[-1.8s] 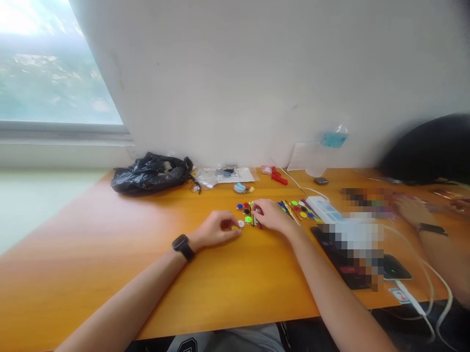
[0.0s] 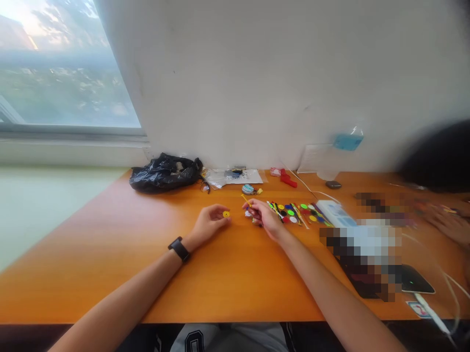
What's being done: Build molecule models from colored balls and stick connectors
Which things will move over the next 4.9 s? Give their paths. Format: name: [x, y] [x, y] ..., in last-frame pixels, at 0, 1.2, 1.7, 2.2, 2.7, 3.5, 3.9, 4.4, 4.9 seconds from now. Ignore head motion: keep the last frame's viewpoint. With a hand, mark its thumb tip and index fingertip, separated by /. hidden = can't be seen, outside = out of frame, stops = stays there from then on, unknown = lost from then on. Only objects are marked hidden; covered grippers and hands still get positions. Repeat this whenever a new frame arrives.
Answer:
yellow disc: [226, 214] [229, 216] [230, 217] [230, 217] [232, 215] [230, 211] [227, 210] [218, 203] [216, 201]
yellow stick connector: [247, 201] [226, 219] [229, 219] [229, 218] [230, 218] [231, 211] [229, 210] [219, 202] [216, 201]
left hand: [233, 220]/[229, 213] [238, 222]/[235, 215] [233, 219]/[234, 217] [230, 219]/[231, 219] [231, 214]/[233, 215] [229, 211]/[225, 210] [226, 209]/[224, 208] [214, 202]/[216, 201] [212, 200]/[214, 202]
right hand: [250, 205]/[246, 209] [235, 218]/[235, 216] [237, 218]/[235, 220] [237, 219]/[233, 221] [240, 216]/[234, 215] [253, 199]/[255, 227] [255, 197]/[252, 224] stops

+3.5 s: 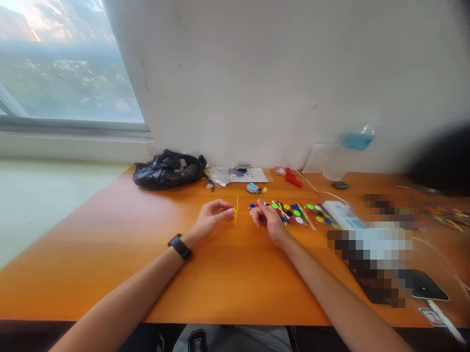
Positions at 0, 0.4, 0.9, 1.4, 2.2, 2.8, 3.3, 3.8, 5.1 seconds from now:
yellow disc: [235, 210] [233, 209] [223, 202] [221, 200] [217, 195] [216, 195] [222, 207] hidden hidden
yellow stick connector: [236, 210] [235, 209] [224, 201] [221, 200] [217, 195] [216, 195] [225, 205] [226, 213] [222, 218]
left hand: [235, 211]/[230, 209] [232, 208]/[229, 207] [219, 201]/[221, 200] [217, 198]/[218, 200] [215, 195]/[216, 197] [213, 195]/[215, 196] [229, 209]/[225, 204] [225, 215]/[231, 214] [223, 216]/[227, 213]

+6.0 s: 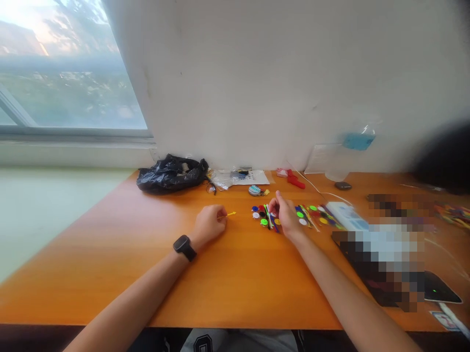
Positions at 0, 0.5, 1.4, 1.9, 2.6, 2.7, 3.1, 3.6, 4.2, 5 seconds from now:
yellow stick connector: [228, 215] [225, 214] [219, 212] [220, 212] [216, 215] stops
white disc: [256, 215] [256, 215] [256, 215] [256, 215] [256, 215] [256, 215] [256, 215] [254, 215] [247, 219] [244, 225]
white stick connector: [268, 217] [268, 216] hidden hidden hidden hidden [265, 197] [257, 213] [255, 218] [263, 212]
left hand: [222, 218]/[225, 219] [224, 220]/[226, 213] [222, 214]/[218, 209] [220, 216]/[220, 212] [244, 234]/[254, 229] [247, 242]/[259, 233] [252, 247]/[255, 224] [249, 241]/[250, 223] [248, 221]/[250, 218] [249, 224]/[244, 226]
right hand: [279, 188]/[270, 212] [268, 208]/[271, 213] [266, 210]/[269, 213] [266, 210]/[269, 213] [265, 210]/[268, 214] [266, 209]/[269, 213] [269, 199]/[269, 203] [256, 216]/[256, 215] [248, 223]/[248, 220] [264, 213]/[262, 216]

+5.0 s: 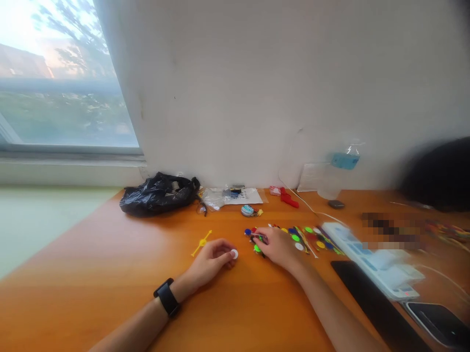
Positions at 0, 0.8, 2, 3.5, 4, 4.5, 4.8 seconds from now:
white stick connector: [256, 236] [254, 224] [237, 227] [233, 234] [227, 250] stops
right hand: [257, 237]/[255, 240] [258, 226]/[252, 232] [243, 234]/[243, 231] [244, 236]/[244, 235] [236, 250]/[238, 246] [238, 252]/[237, 252] [234, 254]/[238, 256]

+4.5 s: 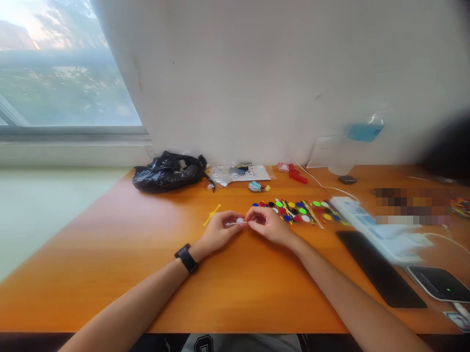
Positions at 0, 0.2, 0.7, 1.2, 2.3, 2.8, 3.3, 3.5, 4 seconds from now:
white stick connector: [236, 223] [237, 224] [237, 224] [239, 225] [239, 213] [241, 219] [243, 221] [243, 225] [238, 222]
left hand: [249, 223]/[248, 224] [249, 224]/[246, 227] [249, 225]/[245, 229] [245, 219]/[246, 222] [239, 213]/[236, 213] [243, 215]/[239, 217] [244, 218]/[244, 219] [243, 221]/[247, 224] [231, 218]/[237, 217]
right hand: [247, 223]/[247, 224] [244, 225]/[248, 226] [243, 225]/[249, 227] [247, 218]/[249, 218] [259, 199]/[268, 229] [262, 194]/[259, 214] [249, 211]/[246, 209] [245, 219]/[241, 210] [243, 222]/[241, 214]

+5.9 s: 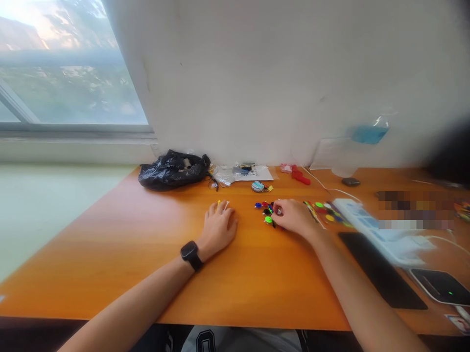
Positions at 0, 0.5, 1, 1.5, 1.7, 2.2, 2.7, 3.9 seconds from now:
blue stick connector: hidden hidden hidden [273, 217] [272, 215] [250, 213] [258, 233] [247, 217]
left hand: [235, 220]/[236, 215] [236, 220]/[236, 215] [235, 221]/[235, 216] [254, 238]/[259, 239] [255, 240]/[257, 240] [254, 239]/[254, 240] [248, 228]/[255, 228] [245, 220]/[248, 220]
right hand: [275, 215]/[276, 215] [277, 216]/[278, 217] [278, 217]/[279, 217] [275, 216]/[277, 217] [273, 213]/[276, 215] [255, 219]/[258, 222] [251, 226]/[255, 227] [256, 216]/[254, 215]

